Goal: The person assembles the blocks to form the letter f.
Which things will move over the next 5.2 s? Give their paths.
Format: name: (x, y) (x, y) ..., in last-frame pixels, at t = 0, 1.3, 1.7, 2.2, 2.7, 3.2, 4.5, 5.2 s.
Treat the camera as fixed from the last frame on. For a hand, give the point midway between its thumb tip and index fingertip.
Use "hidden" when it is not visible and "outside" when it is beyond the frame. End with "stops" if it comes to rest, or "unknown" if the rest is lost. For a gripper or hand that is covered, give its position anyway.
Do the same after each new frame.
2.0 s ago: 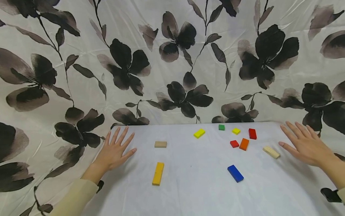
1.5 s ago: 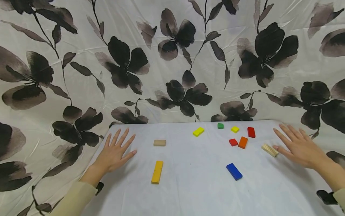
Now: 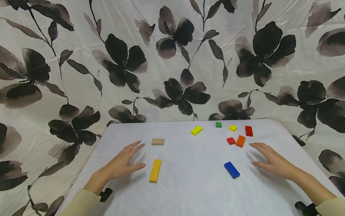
long golden-yellow block: (155, 170) (155, 170) (155, 170) (156, 171) (156, 171) (158, 171) (174, 170) (181, 169)
blue block: (232, 170) (232, 170) (232, 170) (232, 169) (231, 170) (229, 171) (221, 173) (217, 175)
left hand: (141, 153) (151, 167) (153, 168) (153, 169) (153, 170) (155, 170) (170, 169) (178, 169)
right hand: (244, 153) (226, 167) (225, 167) (225, 167) (225, 168) (224, 170) (216, 171) (212, 173)

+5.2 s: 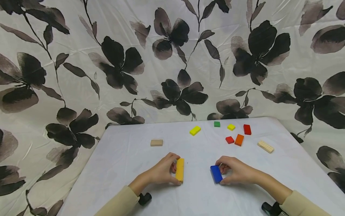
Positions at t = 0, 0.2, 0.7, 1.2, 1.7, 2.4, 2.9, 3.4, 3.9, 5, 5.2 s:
long golden-yellow block: (180, 170) (181, 169) (186, 169) (188, 168) (191, 166) (194, 165) stops
blue block: (216, 174) (215, 174) (212, 176) (210, 177) (207, 179) (204, 183) (202, 183) (201, 183) (200, 184) (197, 184) (197, 184)
left hand: (177, 169) (178, 169) (182, 168) (185, 167) (187, 165) stops
right hand: (211, 173) (211, 173) (207, 174) (205, 176) (202, 177) (199, 182) (197, 182) (198, 182) (196, 183) stops

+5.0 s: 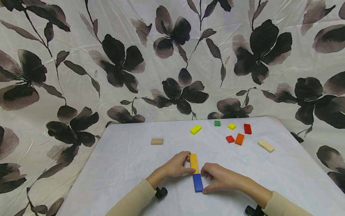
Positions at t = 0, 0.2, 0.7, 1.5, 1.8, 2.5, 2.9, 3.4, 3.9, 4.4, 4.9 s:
left hand: (188, 162) (188, 162) (188, 162) (189, 170) unknown

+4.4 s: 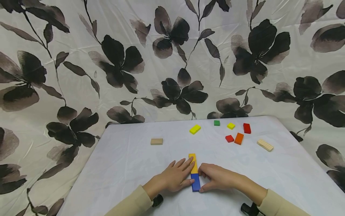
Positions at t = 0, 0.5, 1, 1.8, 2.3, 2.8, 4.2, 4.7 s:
pale striped wooden block: (265, 145) (265, 145) (265, 145) (265, 145) (265, 145) (265, 145) (261, 146) (258, 147)
right hand: (193, 182) (198, 178) (209, 169) (231, 151) (246, 143) (258, 143) (256, 146) (253, 148)

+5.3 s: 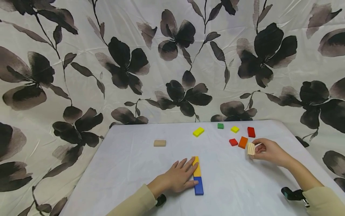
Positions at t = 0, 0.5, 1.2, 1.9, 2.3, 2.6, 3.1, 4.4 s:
pale striped wooden block: (251, 149) (241, 148) (230, 149) (221, 151) (216, 151) (213, 151) (209, 151) (198, 150)
right hand: (245, 150) (235, 150) (225, 150) (216, 152) (211, 152) (208, 152) (204, 151) (194, 150)

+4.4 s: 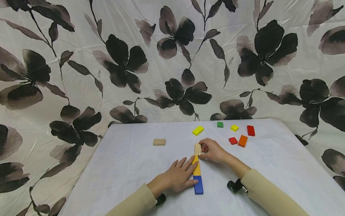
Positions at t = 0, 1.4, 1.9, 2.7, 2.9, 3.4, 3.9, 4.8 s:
right hand: (193, 149) (190, 147) (191, 146) (212, 147) (220, 146) (234, 143) (240, 143) (237, 142)

